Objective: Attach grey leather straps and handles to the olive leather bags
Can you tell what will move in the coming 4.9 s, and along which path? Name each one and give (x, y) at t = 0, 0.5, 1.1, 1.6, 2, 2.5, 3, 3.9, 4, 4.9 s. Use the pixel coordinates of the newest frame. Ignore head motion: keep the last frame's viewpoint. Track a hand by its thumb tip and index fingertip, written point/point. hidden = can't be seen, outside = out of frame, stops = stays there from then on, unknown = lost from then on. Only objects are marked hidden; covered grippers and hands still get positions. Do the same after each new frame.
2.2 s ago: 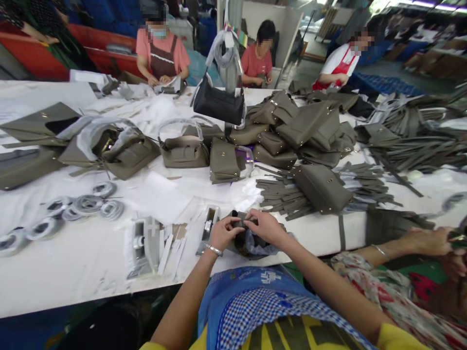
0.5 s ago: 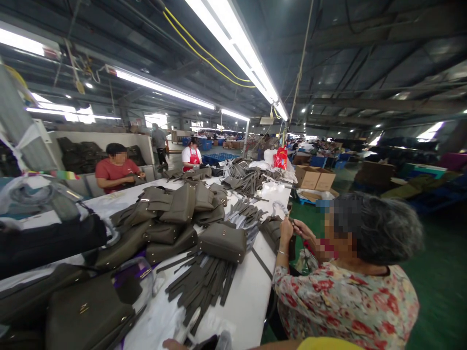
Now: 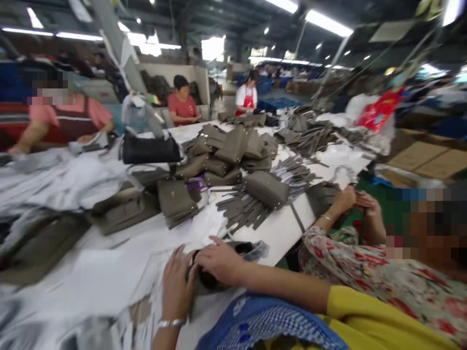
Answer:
olive leather bag: (215, 272) (227, 265) (229, 281) (232, 276) (239, 277) (241, 278) (241, 274) (240, 268) stops
plastic-wrapped grey strap: (252, 253) (246, 269) (227, 227) (238, 219) (244, 227) (246, 228) (242, 226) (234, 228) (234, 230) (236, 235)
left hand: (205, 253)/(204, 243) (219, 276)/(219, 268) (211, 257)/(216, 258) (222, 261)/(224, 259) (228, 260)/(229, 263) (233, 261)/(231, 259) (232, 260)/(230, 258) (215, 270)/(221, 262) (212, 278)/(219, 270) (218, 296)/(213, 275)
right hand: (203, 270)/(197, 266) (246, 286)/(249, 293) (225, 223)/(218, 226) (229, 216)/(222, 222) (232, 230)/(220, 238) (233, 239)/(225, 239) (235, 242)/(225, 252) (220, 272)/(219, 276) (220, 278)/(216, 275) (222, 292)/(214, 282)

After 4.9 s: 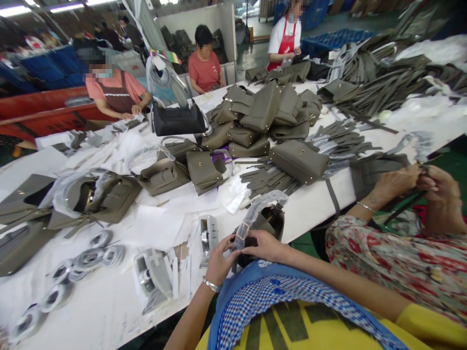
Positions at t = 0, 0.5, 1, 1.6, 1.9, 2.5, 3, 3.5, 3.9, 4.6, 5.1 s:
olive leather bag: (263, 231) (254, 222) (246, 212) (243, 199) (245, 198) (244, 200) (241, 202) (238, 204) (240, 204) (242, 203) (240, 200)
plastic-wrapped grey strap: (258, 204) (241, 199) (224, 194) (214, 184) (216, 182) (213, 186) (205, 191) (193, 201) (194, 197) (202, 191) (209, 189)
small white hand tool: hidden (252, 200) hidden hidden hidden hidden hidden hidden hidden (279, 202) (270, 212)

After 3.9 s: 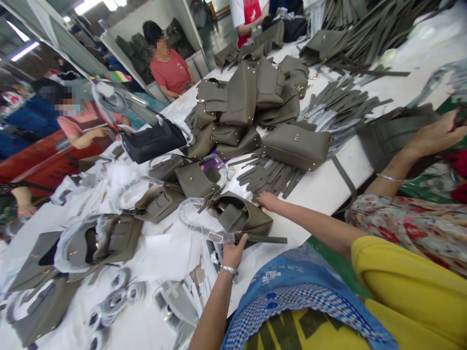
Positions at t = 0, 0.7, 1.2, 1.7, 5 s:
olive leather bag: (242, 216) (244, 215) (240, 215) (239, 214) (216, 200)
plastic-wrapped grey strap: (191, 224) (198, 214) (203, 213) (204, 212) (236, 142)
small white hand tool: hidden (285, 203) (273, 228) (262, 229) hidden
left hand: (246, 235)/(243, 233) (249, 230)/(246, 229) (251, 228)/(249, 233) (251, 228)/(249, 232) (238, 223)/(239, 219)
right hand: (261, 204)/(260, 205) (284, 208)/(286, 202) (267, 234)/(266, 235) (259, 232)/(257, 231) (241, 195)/(243, 188)

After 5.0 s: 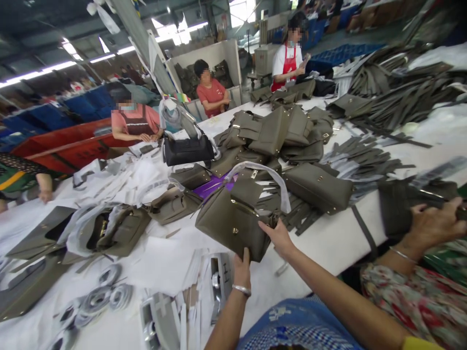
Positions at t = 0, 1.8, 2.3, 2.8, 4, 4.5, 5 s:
olive leather bag: (235, 219) outside (48, 235) stops
olive leather bag: (318, 187) hidden hidden (312, 190) (268, 252) (272, 255) (275, 253)
left hand: (249, 248)/(248, 244) (34, 225)/(23, 217) (229, 273)/(229, 260) unknown

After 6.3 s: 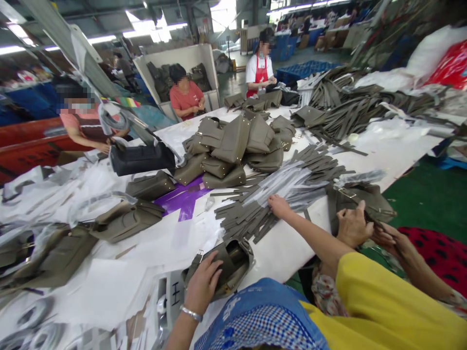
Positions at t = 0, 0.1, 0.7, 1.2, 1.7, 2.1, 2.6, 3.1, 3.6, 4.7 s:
olive leather bag: (225, 267) (227, 266) (232, 270) (233, 273) (231, 266) (230, 268) (205, 300) stops
plastic-wrapped grey strap: hidden hidden hidden hidden hidden (262, 196) (225, 257) (196, 266) (202, 269) (197, 275)
left hand: (218, 270)/(223, 263) (219, 266)/(224, 259) (225, 261)/(231, 254) (225, 266)/(232, 259) (225, 263)/(230, 256) (224, 252)/(226, 240) (216, 249)/(223, 246) (157, 279)/(159, 268) (214, 274)/(217, 260) (186, 287)/(200, 273)
right hand: (272, 208)/(269, 205) (272, 209)/(270, 205) (270, 204)/(270, 208) (274, 198)/(274, 203) (266, 188)/(268, 192) (265, 191)/(267, 196) (224, 266)/(225, 273) (245, 238)/(244, 232) (221, 272)/(216, 263) (266, 276)/(263, 263)

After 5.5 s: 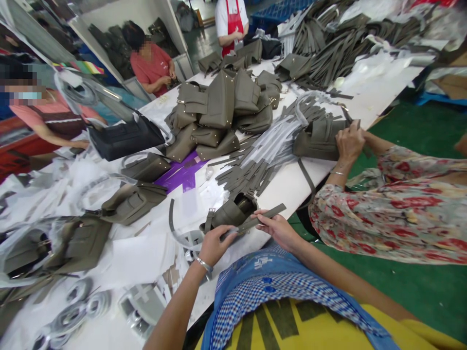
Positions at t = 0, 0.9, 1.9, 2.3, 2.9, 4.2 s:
olive leather bag: (232, 216) (232, 216) (232, 216) (232, 216) (232, 216) (241, 210)
left hand: (236, 234)/(236, 230) (227, 227)/(225, 240) (231, 227)/(233, 239) (232, 227)/(232, 240) (242, 220)/(241, 231) (243, 216)/(242, 222)
right hand: (260, 215)/(256, 213) (270, 212)/(267, 206) (271, 201)/(268, 202) (271, 201)/(267, 202) (260, 204)/(251, 207) (251, 200)/(242, 193)

